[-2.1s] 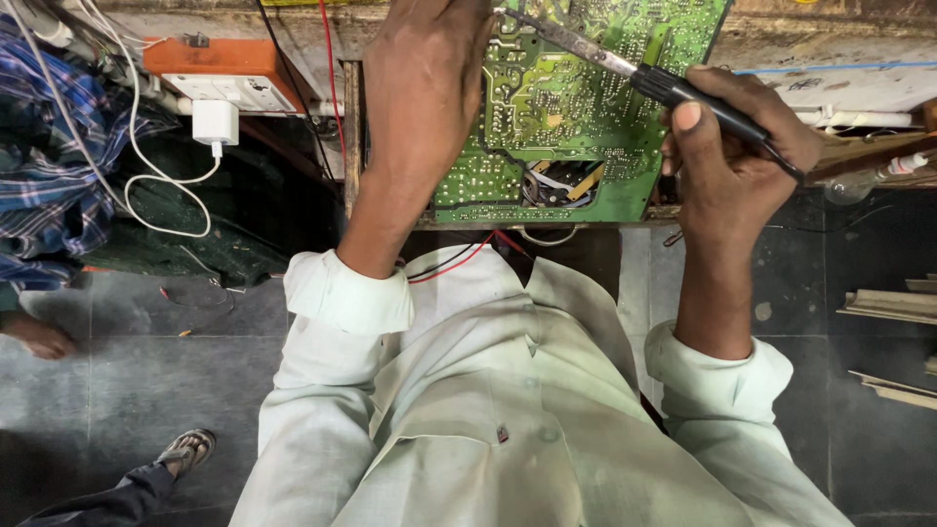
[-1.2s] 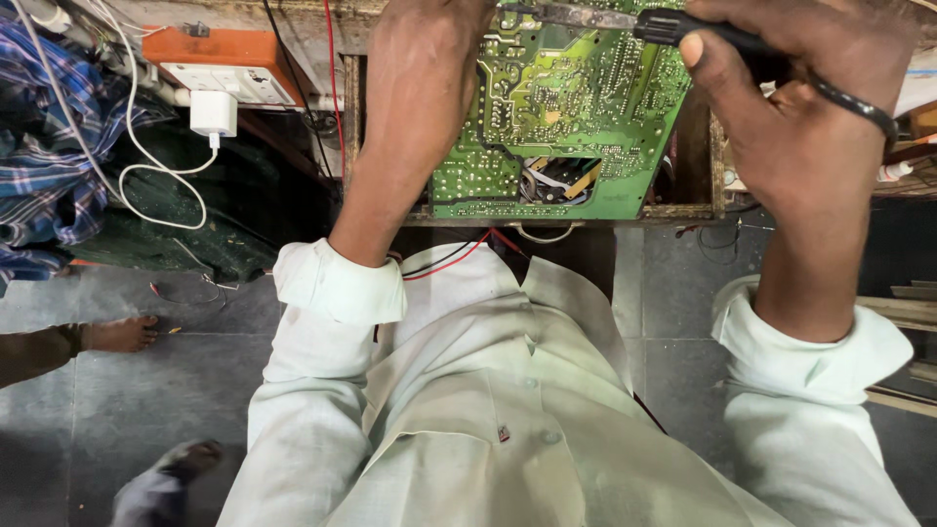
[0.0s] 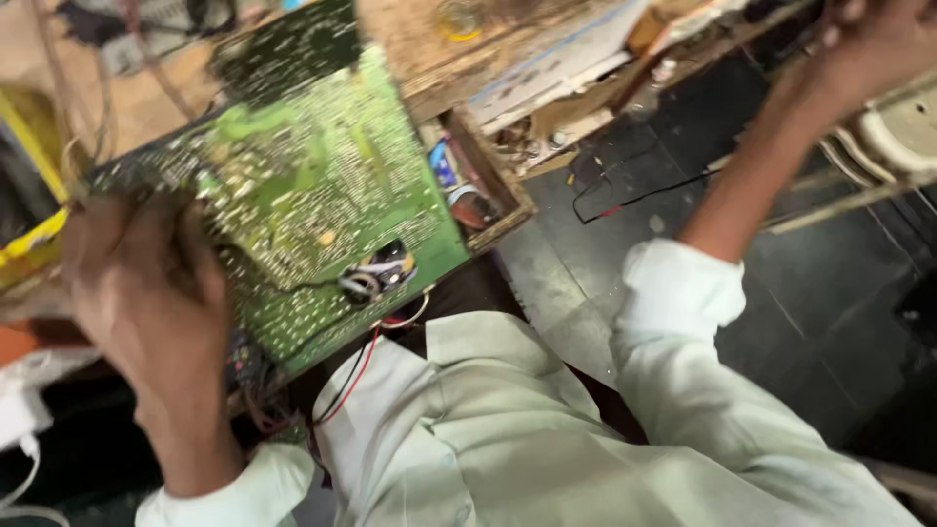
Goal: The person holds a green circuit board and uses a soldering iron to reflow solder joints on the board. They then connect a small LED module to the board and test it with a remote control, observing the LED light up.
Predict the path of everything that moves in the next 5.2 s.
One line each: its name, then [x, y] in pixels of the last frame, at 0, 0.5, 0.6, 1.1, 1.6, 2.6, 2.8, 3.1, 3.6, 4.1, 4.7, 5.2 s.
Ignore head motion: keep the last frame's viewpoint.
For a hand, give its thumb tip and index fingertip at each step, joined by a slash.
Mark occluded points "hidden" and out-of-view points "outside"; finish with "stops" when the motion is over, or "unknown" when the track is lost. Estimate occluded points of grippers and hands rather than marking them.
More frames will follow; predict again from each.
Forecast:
folded yellow banknote: hidden hidden hidden outside outside [362, 403] [384, 376] [401, 372] outside outside hidden hidden
left hand: [187, 231]/[185, 216] [201, 229]/[196, 216] [230, 234]/[221, 207] [287, 329]/[258, 307] outside [327, 420]/[369, 395] [377, 377]/[382, 375] [358, 396]/[381, 386] [226, 449]/[284, 392] [52, 485]/[112, 454] [287, 433]/[255, 426] [307, 401]/[286, 414]
right hand: outside outside outside [276, 110]/[281, 102] outside [404, 354]/[405, 353] [424, 344]/[423, 341] [426, 341]/[425, 338] outside outside outside outside

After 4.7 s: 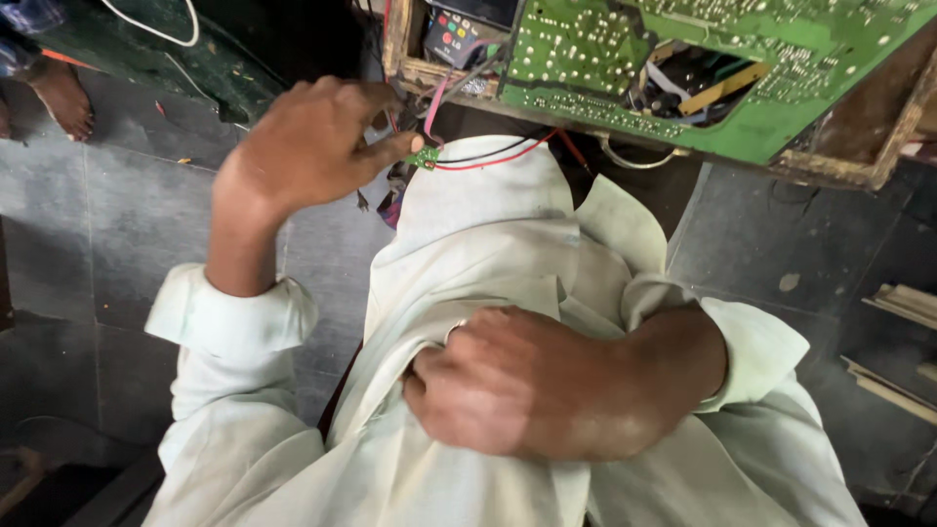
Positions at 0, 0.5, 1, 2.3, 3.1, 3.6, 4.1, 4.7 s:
small LED module board: [425, 157] [429, 150] [433, 142] [415, 115] stops
black power cord with plug: hidden hidden hidden [403, 169] [337, 213] [371, 168] [352, 195] [319, 223]
left hand: [418, 146]/[393, 108] [452, 138]/[419, 128] [431, 113]/[425, 136] [392, 163]/[374, 131] [298, 156]/[301, 162] [317, 100]/[324, 96] [320, 199]/[342, 241] [286, 142]/[218, 78]
right hand: [464, 417]/[435, 394] [501, 388]/[462, 407] [533, 193]/[518, 185] [508, 149]/[502, 156] [461, 178]/[457, 163] [382, 267]/[364, 241] [377, 183]/[344, 157] [443, 238]/[424, 227]

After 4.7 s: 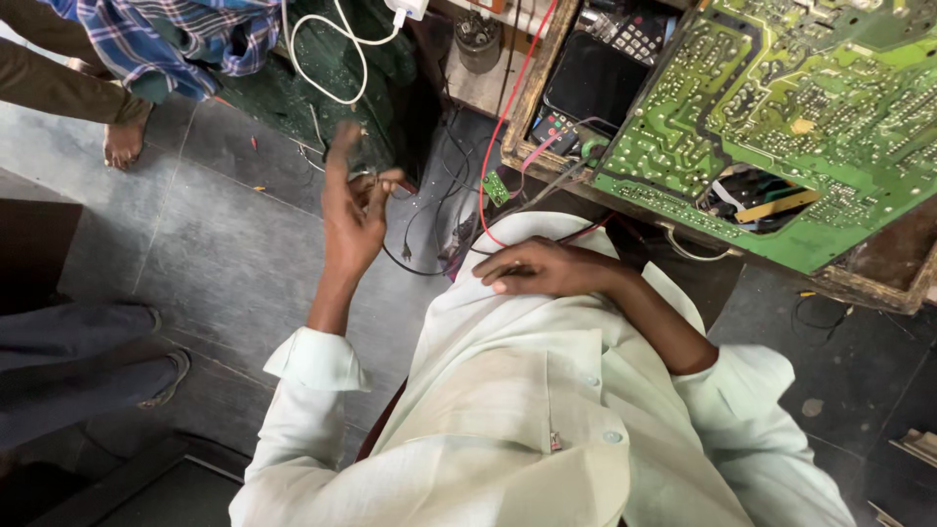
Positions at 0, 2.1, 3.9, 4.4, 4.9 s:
black power cord with plug: [392, 258] hidden hidden [411, 102] [411, 102]
left hand: [383, 187]/[349, 131] outside unknown
right hand: [496, 290]/[478, 278] [529, 265]/[508, 253] [539, 253]/[521, 246] [542, 252]/[524, 244] [544, 254]/[530, 247]

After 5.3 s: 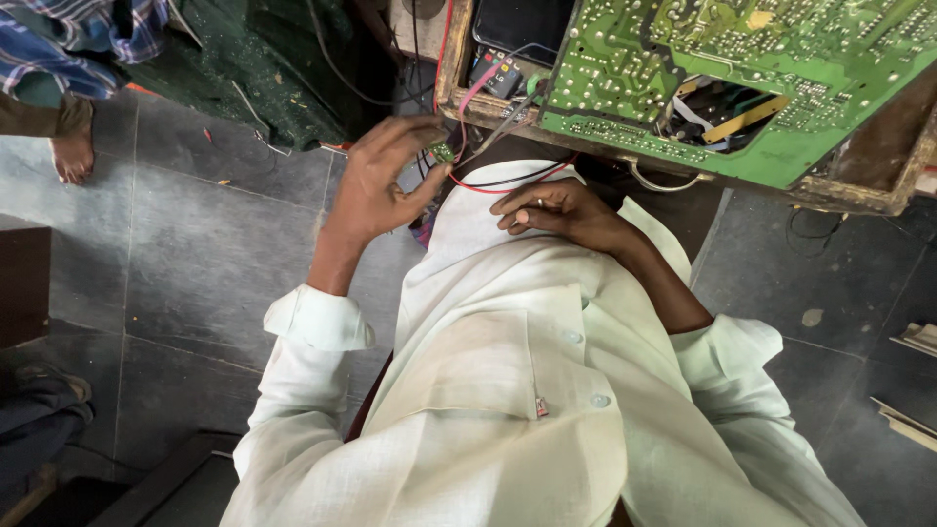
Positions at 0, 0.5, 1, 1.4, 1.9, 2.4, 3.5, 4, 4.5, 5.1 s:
small LED module board: [441, 152] [409, 135] [417, 133] [421, 130] [423, 130] [423, 129] [433, 127] [456, 135] [444, 147] [456, 160]
left hand: [448, 169]/[440, 135] [436, 143]/[393, 91] [440, 138]/[407, 110] [439, 132]/[420, 96] [439, 129]/[421, 90] [437, 128]/[421, 93] [456, 137]/[433, 108] [472, 153]/[446, 110] [467, 156]/[440, 112] [485, 171]/[450, 115]
right hand: [516, 219]/[500, 213] [516, 217]/[498, 211] [514, 217]/[496, 212] [514, 216]/[496, 212] [513, 218]/[495, 214] [512, 218]/[494, 214] [525, 230]/[507, 225] [632, 307]/[602, 272] [730, 341]/[720, 304] [875, 125]/[891, 113]

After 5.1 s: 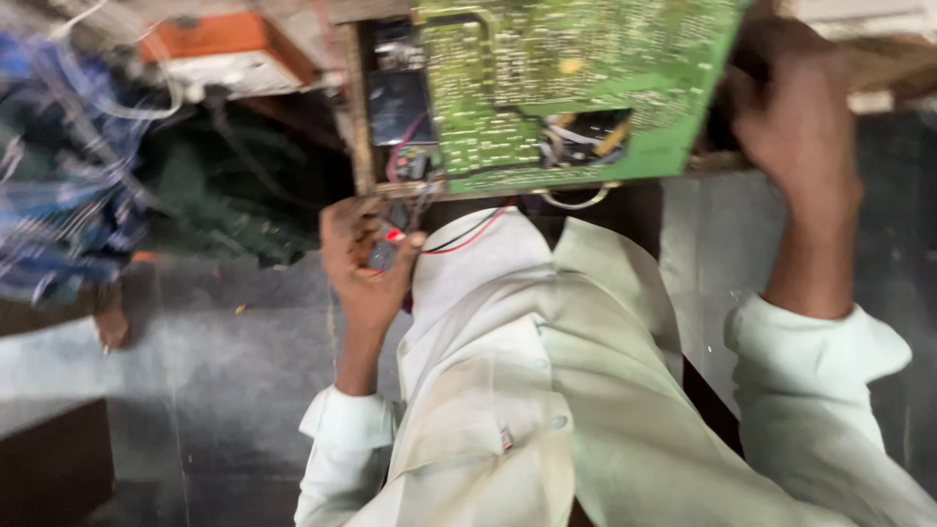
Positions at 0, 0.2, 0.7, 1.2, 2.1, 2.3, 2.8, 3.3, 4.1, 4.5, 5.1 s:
small LED module board: [391, 233] [391, 228] [382, 223] [383, 222] [399, 223] [399, 215] stops
beige remote control: hidden hidden hidden [828, 69] [580, 249] [541, 247] [543, 276] [536, 266] [529, 275] [543, 249] [532, 249]
left hand: [421, 232]/[374, 198] [427, 239]/[372, 202] [408, 229]/[361, 206] [396, 228]/[364, 207] [408, 223]/[382, 201] [414, 223]/[388, 205] [411, 224]/[386, 201] [412, 225]/[387, 201] [415, 226]/[392, 202] stops
right hand: [736, 79]/[744, 66] [704, 70]/[725, 35] [702, 94]/[753, 26] [880, 176]/[912, 144] [590, 320]/[567, 258] [568, 295]/[550, 261] [557, 285]/[547, 261] [548, 276]/[564, 270] [535, 283]/[566, 279] [566, 256]/[545, 258] [564, 256]/[533, 249]

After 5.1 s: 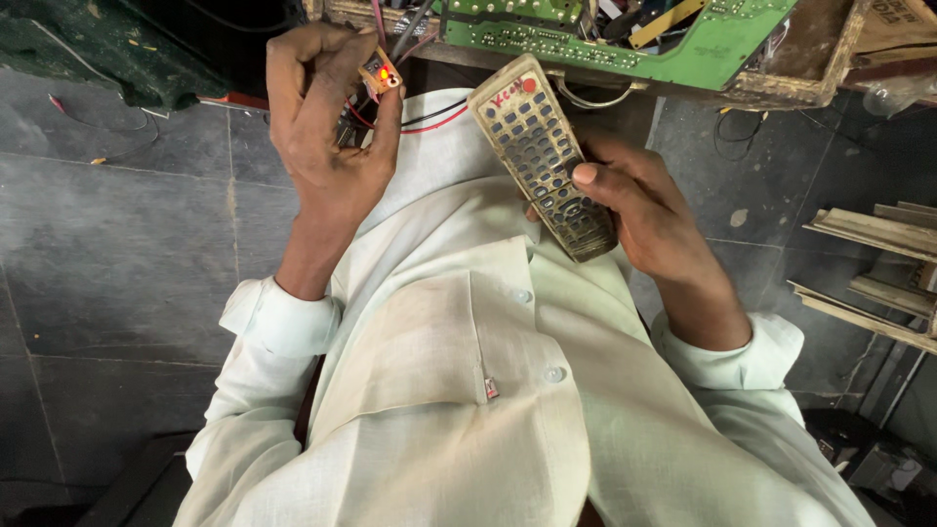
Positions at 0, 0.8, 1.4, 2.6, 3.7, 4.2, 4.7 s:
small LED module board: [381, 73] [380, 74] [385, 74] [384, 69] [373, 76] [372, 74] [324, 71]
beige remote control: [542, 157] [536, 169] [551, 143] [532, 129] [524, 173] [523, 160] [520, 159]
left hand: [394, 88]/[371, 43] [395, 87]/[372, 43] [402, 89]/[377, 39] [399, 79]/[376, 37] [391, 86]/[359, 40] [391, 85]/[356, 40] [365, 70]/[292, 42]
right hand: [584, 171]/[541, 157] [557, 179]/[534, 173] [591, 170]/[545, 133] [547, 238]/[540, 122] [526, 189]/[557, 173] [523, 178]/[551, 158] [520, 182]/[544, 164]

